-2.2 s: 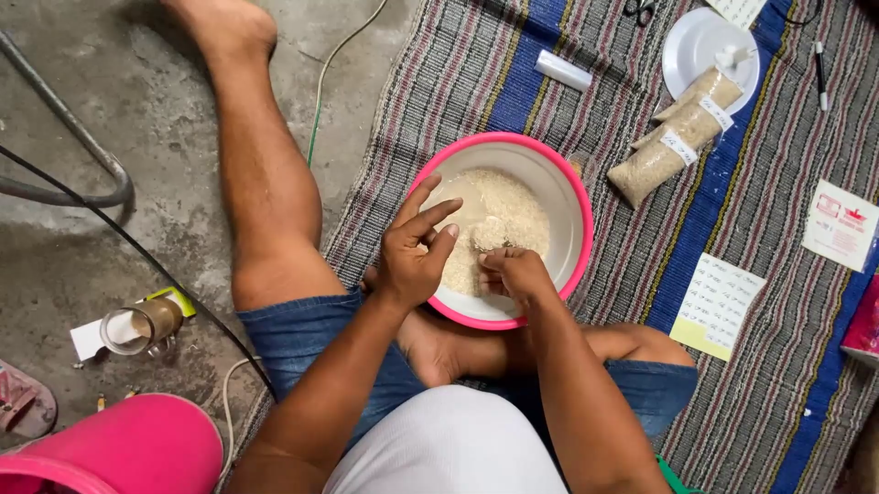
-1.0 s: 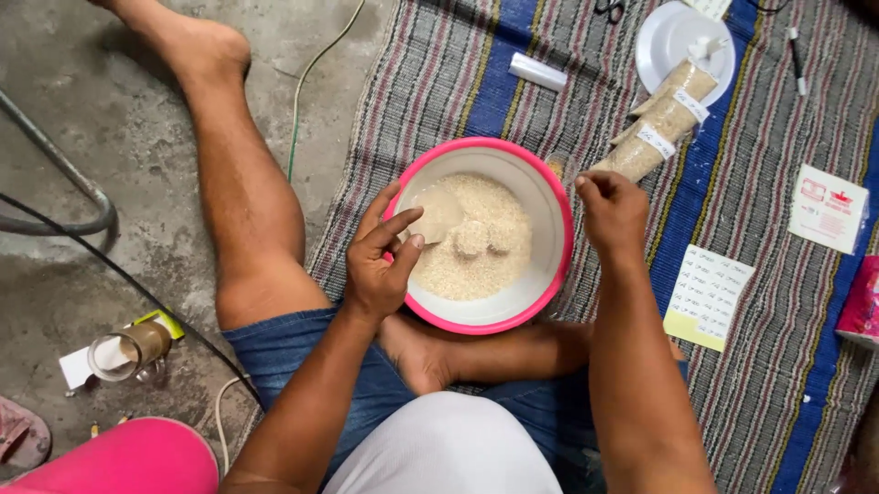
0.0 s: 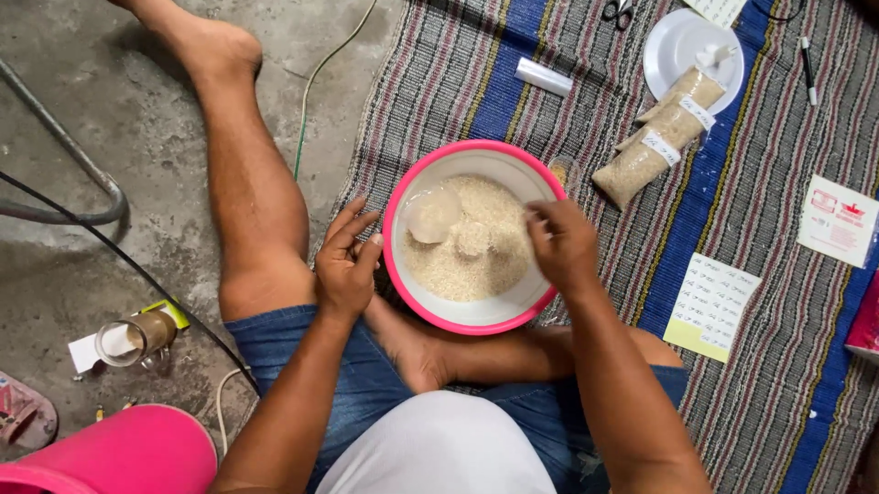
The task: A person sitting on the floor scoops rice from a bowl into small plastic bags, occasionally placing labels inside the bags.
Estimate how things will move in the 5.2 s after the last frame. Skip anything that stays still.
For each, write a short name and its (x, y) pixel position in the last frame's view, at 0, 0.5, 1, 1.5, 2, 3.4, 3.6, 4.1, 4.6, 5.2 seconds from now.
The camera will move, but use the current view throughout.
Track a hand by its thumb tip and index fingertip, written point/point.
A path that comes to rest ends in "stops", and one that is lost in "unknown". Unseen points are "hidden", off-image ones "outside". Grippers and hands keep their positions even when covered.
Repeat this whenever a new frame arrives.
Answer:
clear plastic bag of rice: (430, 217) (430, 217) (434, 218) (457, 242) (447, 231) (463, 250) (457, 262) (461, 246) (460, 245) (461, 238)
small clear plastic cup: (472, 242) (469, 237) (481, 251) (499, 265) (505, 262) (498, 274) hidden hidden hidden hidden
small clear plastic cup: (504, 244) (504, 244) (504, 244) (504, 244) (504, 244) (504, 244) (504, 244) (504, 244) (497, 236) (492, 267)
left hand: (378, 239)/(373, 216) (377, 243)/(374, 223) (422, 225)/(423, 212) (440, 249)/(458, 213) (465, 274)/(483, 231) (445, 264)/(465, 226) (438, 256)/(463, 225) (440, 257)/(462, 219) (436, 257)/(456, 218) (445, 254)/(459, 210)
right hand: (532, 218)/(530, 207) (469, 260)/(473, 216) (476, 275)/(490, 230) (484, 290)/(506, 244) (486, 288)/(507, 230) (492, 287)/(481, 259) (467, 285)/(450, 249) (507, 246)/(505, 240) (499, 259)/(500, 216) (481, 293)/(494, 237)

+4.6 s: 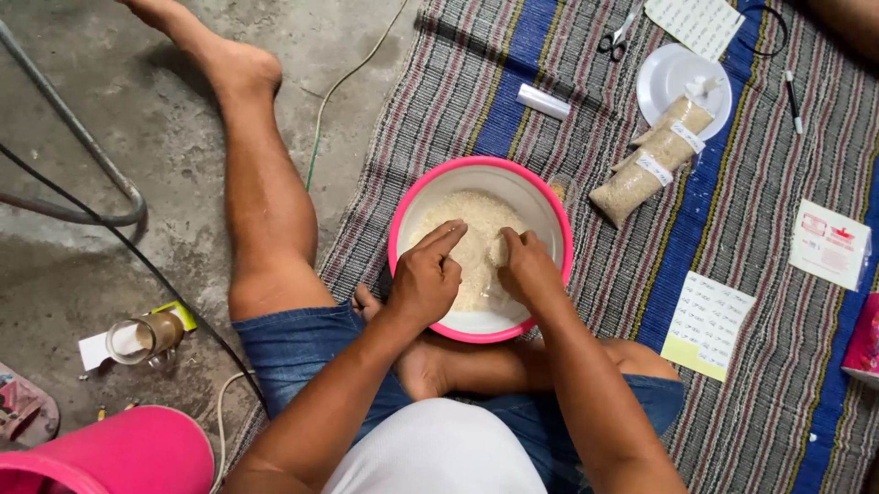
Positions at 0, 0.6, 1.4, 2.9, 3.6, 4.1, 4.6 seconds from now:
clear plastic bag of rice: (467, 254) (468, 247) (472, 251) (475, 258) (472, 209) (475, 217) (455, 198)
small clear plastic cup: (501, 251) (497, 276) (516, 263) (503, 274) hidden hidden hidden
left hand: (444, 264)/(464, 227) (453, 261)/(467, 219) (466, 268)/(485, 230) (455, 264)/(478, 224) (466, 206)/(470, 169) (472, 211)/(475, 177) (399, 206)/(392, 174)
right hand: (503, 272)/(505, 232) (486, 300)/(500, 247) (505, 290)/(520, 230) (494, 285)/(474, 252) (485, 211)/(488, 207) (492, 258)/(515, 222) (491, 274)/(496, 233)

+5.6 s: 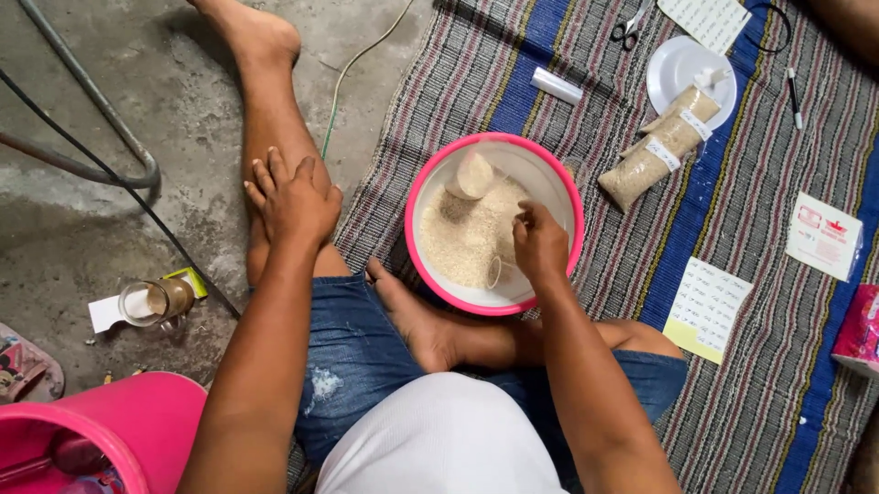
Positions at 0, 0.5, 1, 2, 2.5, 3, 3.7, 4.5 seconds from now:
small clear plastic cup: (504, 274) (498, 277) (478, 275) (446, 271) (512, 232) (509, 216) (510, 224) (509, 234)
right hand: (517, 226)/(521, 207) (492, 269)/(506, 260) (513, 228)/(512, 225) (432, 265)/(438, 247) (504, 237)/(501, 228) (495, 233)/(524, 210) (501, 237)/(508, 210) (439, 280)/(441, 274)

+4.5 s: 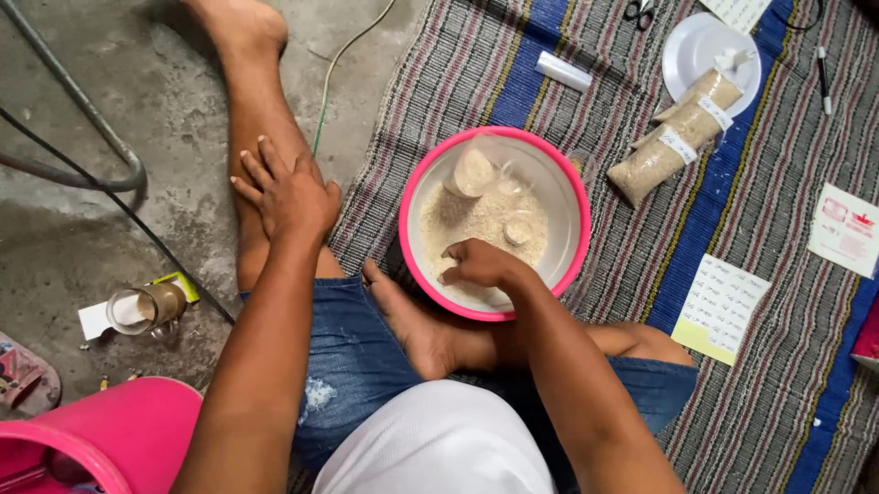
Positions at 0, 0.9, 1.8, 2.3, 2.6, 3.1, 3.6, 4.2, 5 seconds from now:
small clear plastic cup: (516, 232) (516, 232) (516, 232) (516, 232) (516, 232) (516, 232) (516, 232) (515, 232) (495, 252)
left hand: (330, 183)/(305, 154) (334, 185)/(309, 156) (337, 185)/(310, 156) (336, 187)/(312, 157) (334, 187)/(310, 157) (335, 186)/(309, 156) (335, 186)/(310, 156) (338, 182)/(317, 153) (479, 235)/(496, 222)
right hand: (444, 278)/(446, 272) (499, 271)/(503, 253) (512, 256)/(507, 230) (524, 227)/(514, 221) (518, 229)/(515, 213) (475, 281)/(468, 269) (539, 244)/(532, 208) (505, 252)/(523, 212) (470, 276)/(505, 221)

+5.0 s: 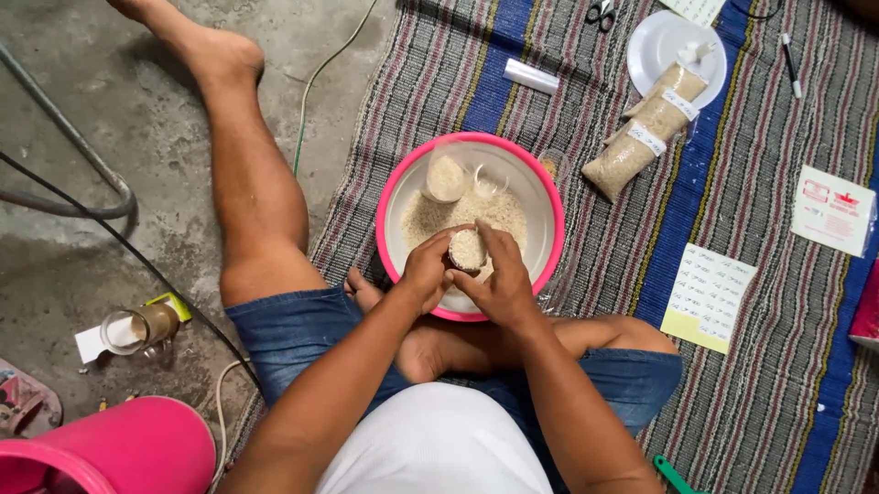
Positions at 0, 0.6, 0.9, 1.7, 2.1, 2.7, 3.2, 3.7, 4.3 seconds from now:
clear plastic bag of rice: (444, 180) (444, 180) (444, 180) (458, 190) (451, 222) (470, 237) (469, 241) (467, 245) (447, 265)
small clear plastic cup: (467, 250) (478, 255) (491, 249) (498, 250) (501, 253) (491, 238) (484, 235) (527, 227) hidden
left hand: (455, 237)/(471, 222) (459, 236)/(463, 227) (440, 213)/(446, 195) (440, 202)/(464, 171) (443, 245)/(465, 211) (457, 256)/(468, 214) (458, 257)/(466, 214) (452, 256)/(461, 213) (438, 306)/(462, 293)
right hand: (446, 276)/(475, 219) (453, 281)/(473, 238) (470, 274)/(491, 232) (471, 275)/(495, 231) (480, 283)/(503, 236) (481, 261)/(491, 217) (477, 254)/(487, 224) (517, 238)/(530, 195) (468, 305)/(467, 298)

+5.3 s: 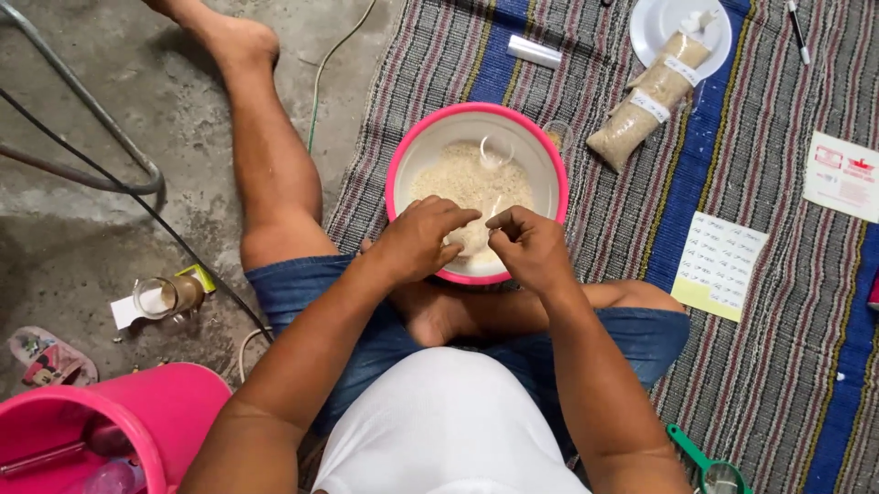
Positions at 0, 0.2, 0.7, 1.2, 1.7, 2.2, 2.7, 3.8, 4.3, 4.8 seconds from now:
left hand: (456, 249)/(476, 216) (458, 242)/(466, 233) (456, 236)/(468, 223) (461, 231)/(466, 227) (462, 224)/(468, 215) (463, 224)/(472, 216) (466, 232)/(477, 226) (457, 243)/(465, 234) (453, 247)/(459, 221) (453, 248)/(460, 217)
right hand: (497, 239)/(488, 229) (501, 239)/(490, 229) (477, 241)/(480, 218) (474, 243)/(485, 210) (474, 237)/(476, 235) (475, 247)/(469, 236) (471, 238)/(467, 229) (470, 233)/(470, 230) stops

